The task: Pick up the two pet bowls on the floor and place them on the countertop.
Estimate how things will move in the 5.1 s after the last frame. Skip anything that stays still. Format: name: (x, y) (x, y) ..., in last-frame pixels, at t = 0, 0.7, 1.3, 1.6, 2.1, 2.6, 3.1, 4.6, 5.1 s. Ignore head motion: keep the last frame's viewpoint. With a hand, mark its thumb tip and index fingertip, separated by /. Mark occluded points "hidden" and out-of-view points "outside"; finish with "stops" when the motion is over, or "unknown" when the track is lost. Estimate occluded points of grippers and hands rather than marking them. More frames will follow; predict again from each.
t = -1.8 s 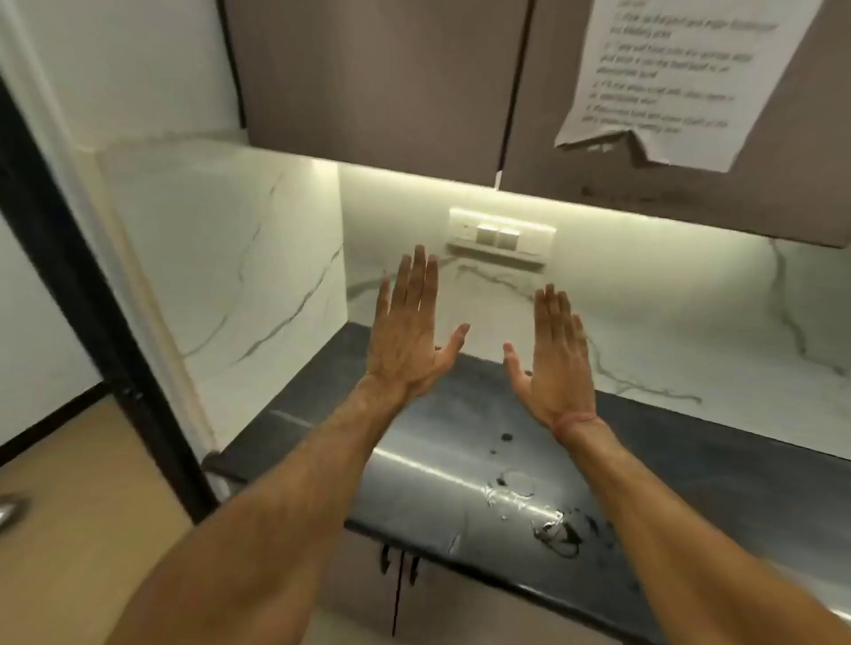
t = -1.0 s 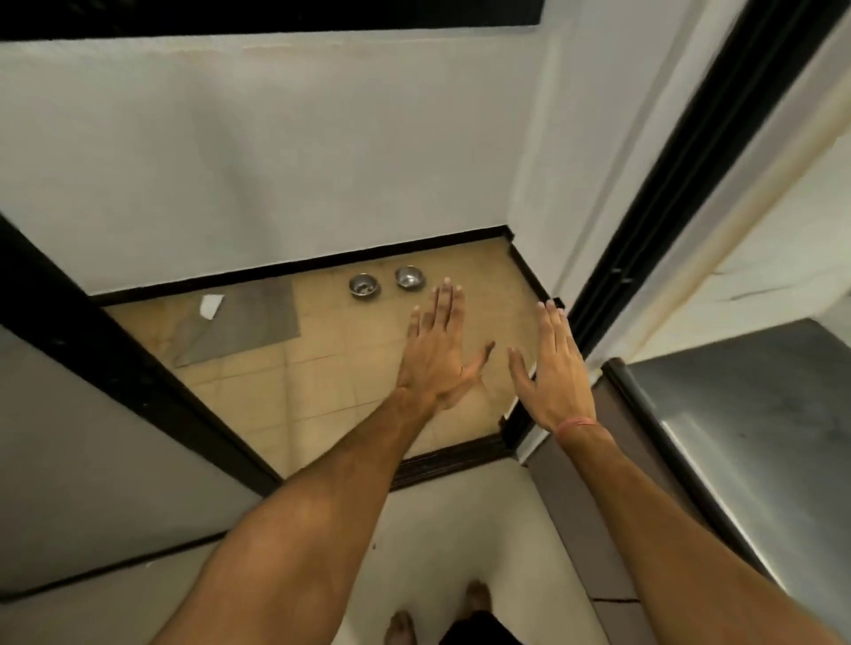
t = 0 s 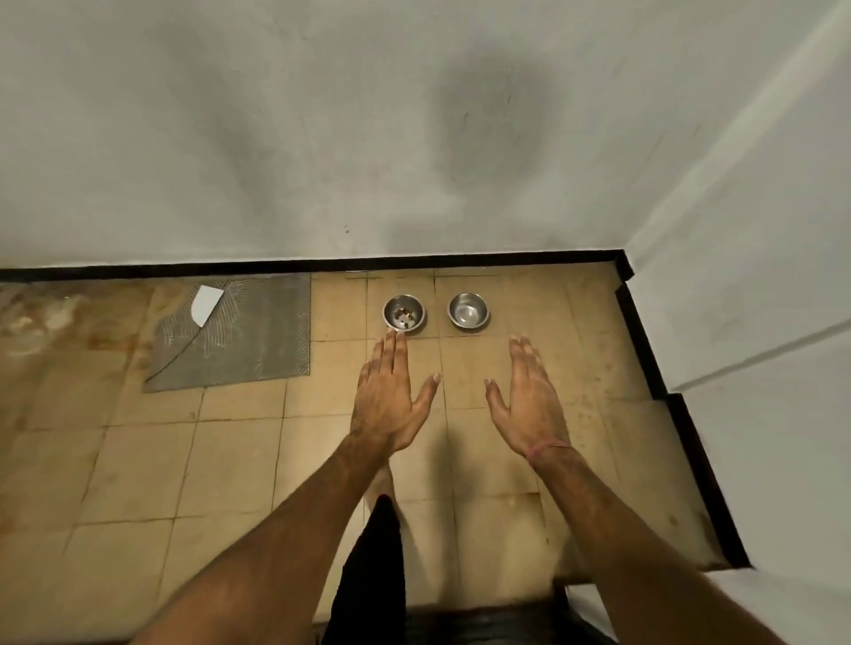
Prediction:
steel bowl with kibble: (404, 314) (404, 314) (406, 310) (406, 299) (417, 212) (452, 211) (634, 411) hidden hidden
empty steel bowl: (468, 311) (468, 311) (469, 311) (469, 299) (502, 226) (584, 259) (789, 571) hidden hidden
left hand: (434, 372)/(397, 333) (413, 312)/(394, 309) (401, 325)/(395, 321) (401, 316)/(396, 308) (406, 239)/(398, 232) (428, 245)/(423, 232) (568, 421)/(569, 397) unknown
right hand: (491, 376)/(519, 336) (462, 324)/(473, 312) (465, 323)/(475, 319) (467, 314)/(474, 300) (504, 240)/(519, 235) (572, 293)/(601, 288) outside/(810, 636) unknown

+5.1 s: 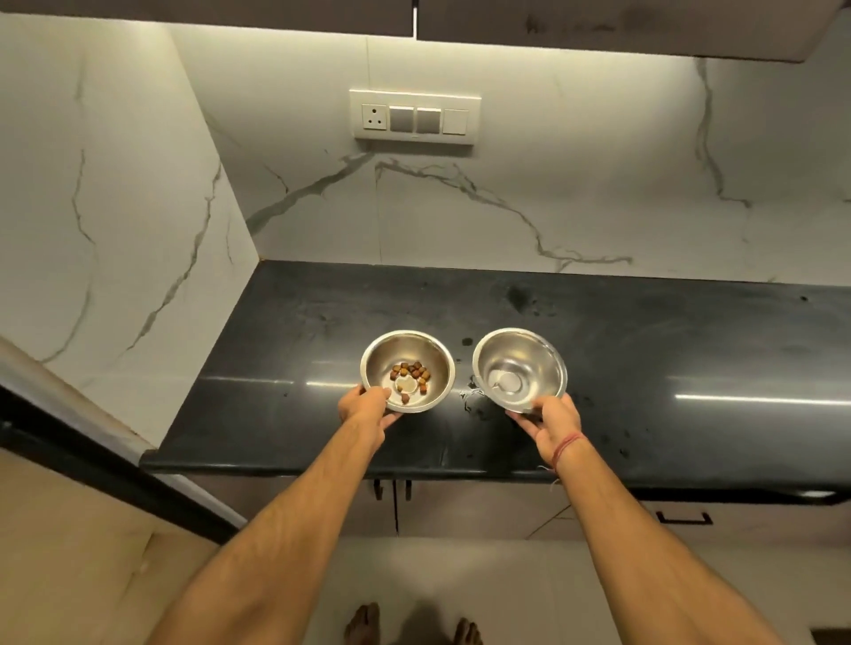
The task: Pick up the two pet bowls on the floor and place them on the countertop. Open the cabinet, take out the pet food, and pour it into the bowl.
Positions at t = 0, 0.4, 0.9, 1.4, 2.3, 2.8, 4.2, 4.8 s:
empty steel bowl: (520, 370) (502, 377) (506, 378) (523, 362) (501, 362) stops
brown cabinet door labelled WS 19: (226, 13) (226, 13) (226, 13) (226, 13) (226, 13) (226, 13) outside outside
left hand: (392, 399)/(383, 387) (391, 408)/(378, 400) (388, 403)/(378, 393) (399, 393)/(388, 386) (363, 299)/(337, 306) (357, 183)/(297, 129) (410, 18)/outside (361, 58)/outside
right hand: (528, 409)/(538, 384) (516, 414)/(520, 390) (519, 414)/(526, 393) (533, 401)/(543, 382) (521, 324)/(537, 308) (425, 200)/(435, 149) outside outside

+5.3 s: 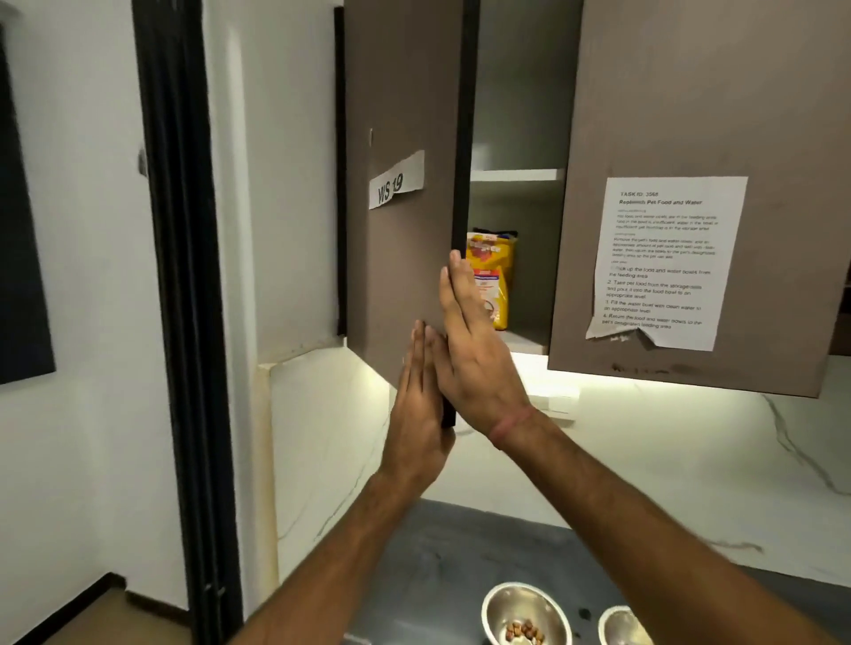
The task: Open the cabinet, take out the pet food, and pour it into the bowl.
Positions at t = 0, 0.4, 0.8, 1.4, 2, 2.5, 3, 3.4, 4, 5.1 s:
brown cabinet door labelled WS 19: (406, 186) (353, 156) (277, 155) (262, 185) (291, 382) stops
yellow Pedigree pet food bag: (489, 279) (489, 279) (489, 279) (489, 279) (489, 279) (489, 279) (489, 279) (489, 279) (473, 282) (460, 268)
left hand: (469, 382)/(425, 329) (354, 385)/(343, 380) (238, 384)/(239, 365) (217, 403)/(180, 366) (266, 434)/(229, 431) (392, 399)/(346, 369) (464, 331)/(421, 309) (474, 316)/(441, 297) (454, 296)/(448, 302) (440, 293)/(431, 290)
right hand: (434, 324)/(451, 271) (335, 356)/(348, 268) (229, 350)/(211, 256) (141, 342)/(150, 254) (199, 337)/(227, 288) (367, 317)/(384, 285) (478, 305)/(492, 281) (477, 313)/(507, 282) (479, 301)/(493, 295) (480, 290)/(489, 288)

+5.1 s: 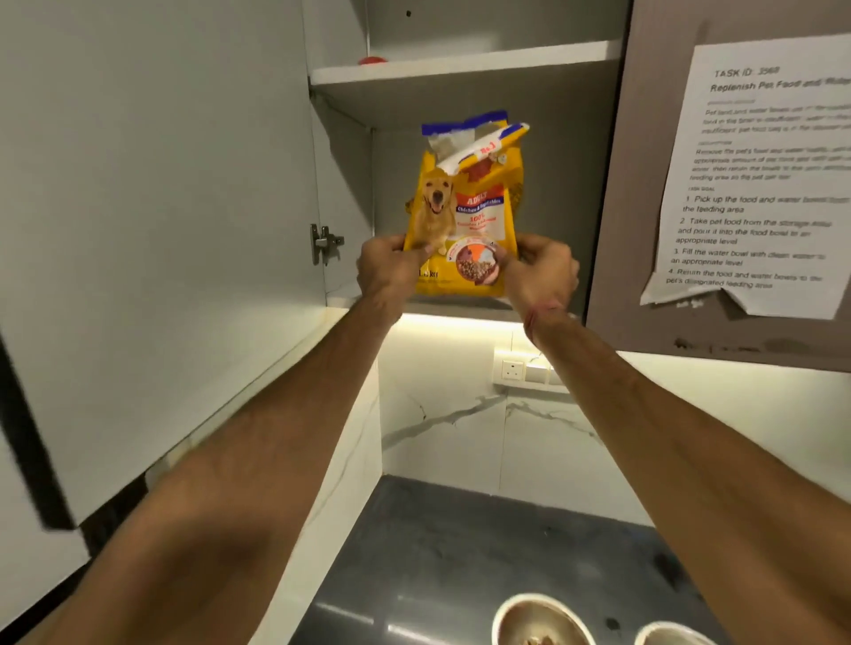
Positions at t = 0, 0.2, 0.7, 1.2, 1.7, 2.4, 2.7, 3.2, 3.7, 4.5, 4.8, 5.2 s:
yellow Pedigree pet food bag: (464, 210) (456, 201) (442, 409) (424, 582) outside outside outside outside outside outside outside (627, 640)
left hand: (436, 248)/(423, 245) (421, 253)/(413, 250) (416, 444)/(408, 451) (394, 622)/(397, 613) outside outside outside outside outside outside outside outside/(662, 637)
right hand: (493, 242)/(506, 238) (494, 249)/(500, 241) (486, 459)/(493, 440) outside/(471, 611) outside outside outside (501, 611)/(489, 636) outside outside outside outside

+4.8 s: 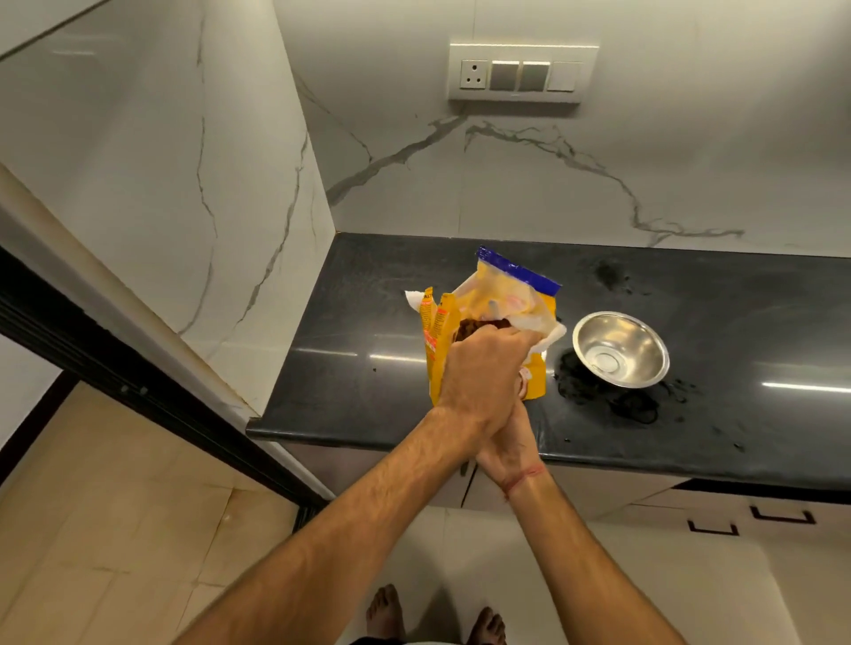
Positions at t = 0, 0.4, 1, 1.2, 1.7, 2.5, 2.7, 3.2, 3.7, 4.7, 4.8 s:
yellow Pedigree pet food bag: (488, 327) (578, 308) (588, 296) (581, 292) (578, 291) (577, 299) (576, 298) (574, 298) (572, 301) (573, 294) (569, 294)
left hand: (523, 352)/(536, 325) (609, 330)/(612, 301) (596, 311)/(603, 280) (589, 310)/(595, 277) (586, 304)/(576, 270) (586, 297)/(563, 278) (587, 294)/(562, 278) (586, 293)/(563, 281) (583, 299)/(558, 284) (582, 292)/(556, 276) (573, 288)/(551, 279)
right hand: (492, 384)/(469, 379) (569, 365)/(580, 340) (591, 333)/(594, 323) (585, 334)/(588, 323) (585, 316)/(599, 309) (591, 318)/(610, 299) (593, 317)/(613, 297) (594, 317)/(611, 293) (599, 318)/(607, 295) (609, 318)/(612, 291) (609, 312)/(610, 289)

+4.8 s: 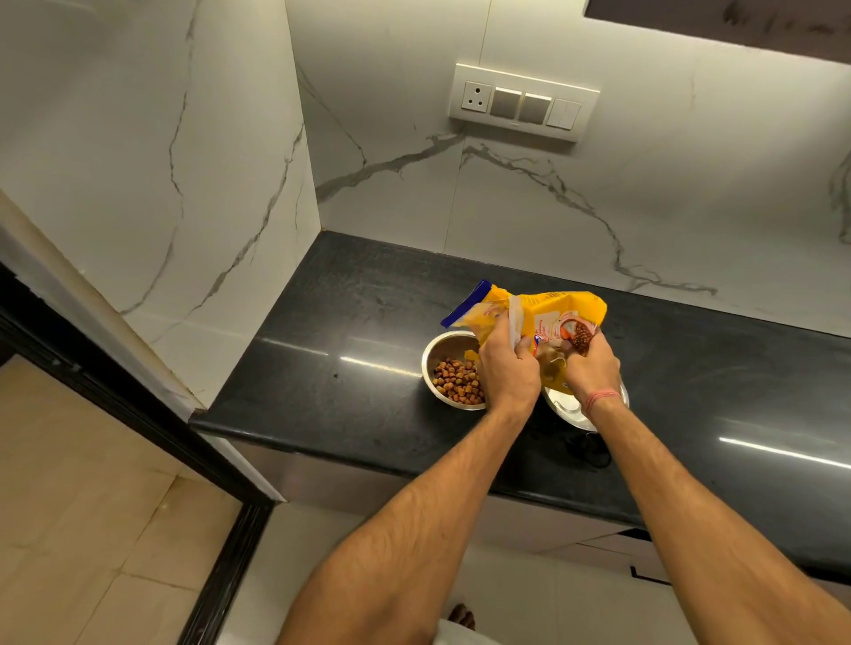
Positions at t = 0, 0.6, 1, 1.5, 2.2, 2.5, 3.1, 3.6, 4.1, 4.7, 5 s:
yellow Pedigree pet food bag: (535, 328) (531, 327) (534, 325) (538, 323) (534, 309) (526, 309) (521, 309) (517, 307) (511, 312) (514, 313) (522, 312)
left hand: (537, 324)/(518, 311) (534, 324)/(518, 311) (528, 327)/(517, 308) (533, 326)/(519, 301) (530, 316)/(514, 289) (522, 313)/(510, 291) (518, 315)/(506, 297) (516, 312)/(499, 295) (512, 319)/(493, 307) (518, 321)/(506, 328) (523, 320)/(513, 324)
right hand: (571, 351)/(576, 328) (564, 338)/(572, 325) (567, 334)/(571, 322) (570, 334)/(576, 324) (569, 322)/(574, 313) (559, 321)/(565, 311) (556, 316)/(561, 305) (555, 313)/(560, 301) (558, 310)/(557, 296) (564, 313)/(559, 298) (566, 311)/(568, 298)

